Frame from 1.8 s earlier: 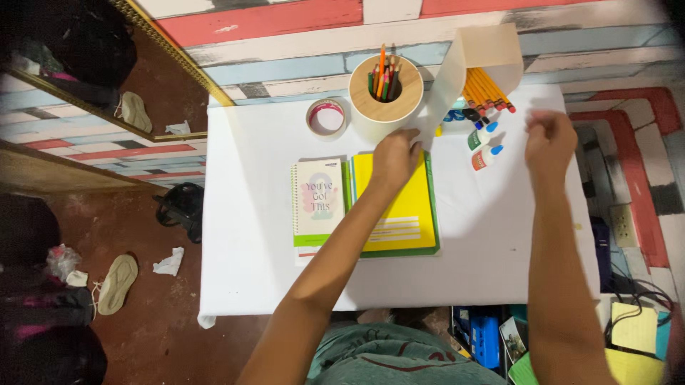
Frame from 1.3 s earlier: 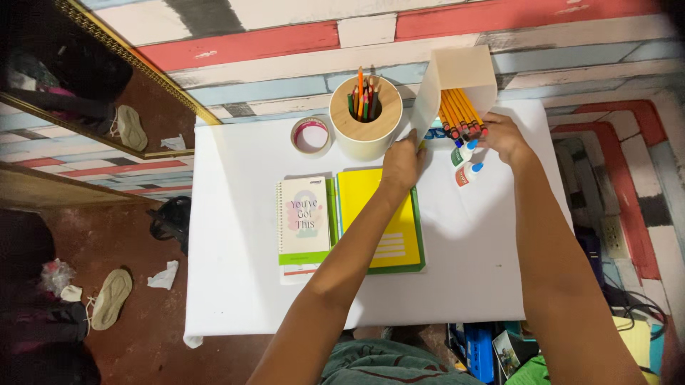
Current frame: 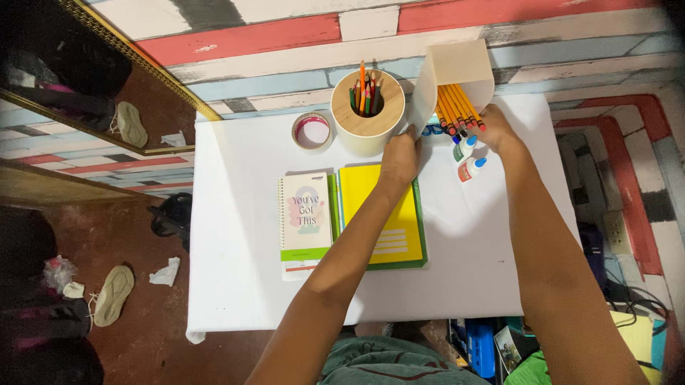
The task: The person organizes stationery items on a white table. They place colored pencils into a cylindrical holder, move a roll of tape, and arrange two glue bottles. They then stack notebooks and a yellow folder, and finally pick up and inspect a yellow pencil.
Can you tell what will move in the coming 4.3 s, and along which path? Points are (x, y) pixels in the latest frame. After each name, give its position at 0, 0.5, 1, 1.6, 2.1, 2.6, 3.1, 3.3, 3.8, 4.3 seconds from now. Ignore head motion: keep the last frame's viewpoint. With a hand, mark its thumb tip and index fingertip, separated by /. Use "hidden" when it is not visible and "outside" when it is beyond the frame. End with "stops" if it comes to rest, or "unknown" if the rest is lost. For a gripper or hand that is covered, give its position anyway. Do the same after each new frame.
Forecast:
yellow pencil: hidden hidden hidden hidden (461, 104) (580, 131) (523, 114) (502, 107) (483, 100) hidden
left hand: (418, 140)/(415, 131) (430, 146)/(419, 124) (463, 120)/(440, 82) (448, 130)/(439, 92) (460, 126)/(458, 99) (460, 129)/(462, 92) (464, 127)/(466, 94) (461, 129)/(459, 86) (455, 124)/(451, 99) (459, 125)/(459, 103)
right hand: (468, 124)/(466, 120) (507, 121)/(509, 107) (481, 120)/(486, 105) (453, 133)/(457, 127) (467, 125)/(472, 123) (641, 191)/(653, 180) (556, 142)/(563, 145) (519, 135)/(529, 134) (494, 124)/(499, 120) (492, 124)/(501, 115)

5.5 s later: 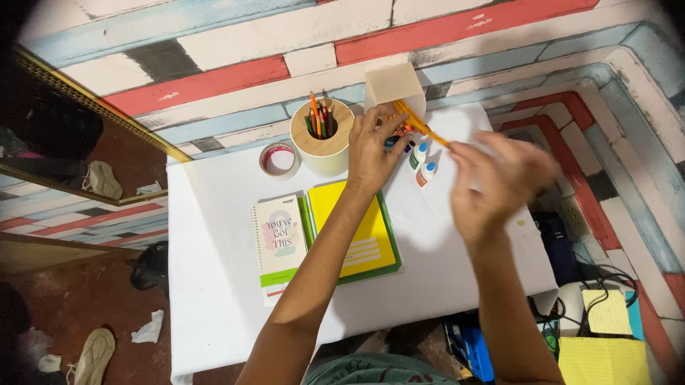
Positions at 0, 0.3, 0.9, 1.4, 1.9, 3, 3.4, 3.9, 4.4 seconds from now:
yellow pencil: (426, 129) (462, 122) (423, 127) (412, 117) (413, 115) (413, 115) (413, 115) hidden hidden
left hand: (410, 139)/(406, 116) (410, 139)/(402, 113) (412, 139)/(404, 120) (410, 138)/(405, 127) (409, 139)/(404, 123) (408, 138)/(408, 117) (398, 139)/(389, 105) (398, 136)/(394, 113) (402, 140)/(397, 115)
right hand: (458, 154)/(458, 157) (510, 149)/(501, 153) (449, 154)/(451, 156) (425, 142)/(427, 140) (418, 135)/(416, 130) (415, 142)/(431, 119) (430, 138)/(436, 121) (425, 137)/(428, 123) (418, 142)/(427, 125)

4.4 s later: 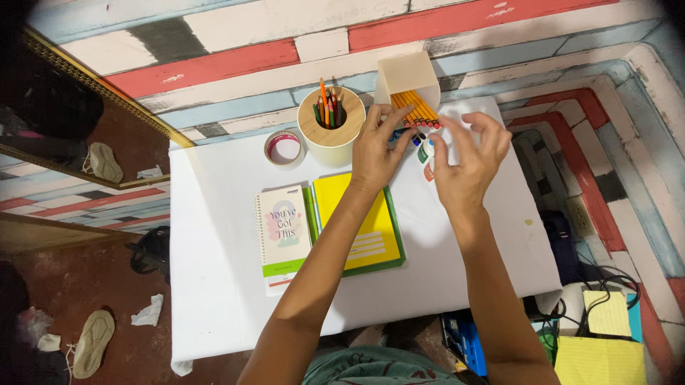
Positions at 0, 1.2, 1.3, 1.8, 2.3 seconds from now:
yellow pencil: hidden (469, 147) (462, 148) (443, 138) (439, 128)
right hand: (431, 135)/(441, 118) (503, 181)/(515, 181) (496, 180)/(510, 181) (481, 176)/(483, 174) (467, 160)/(472, 163)

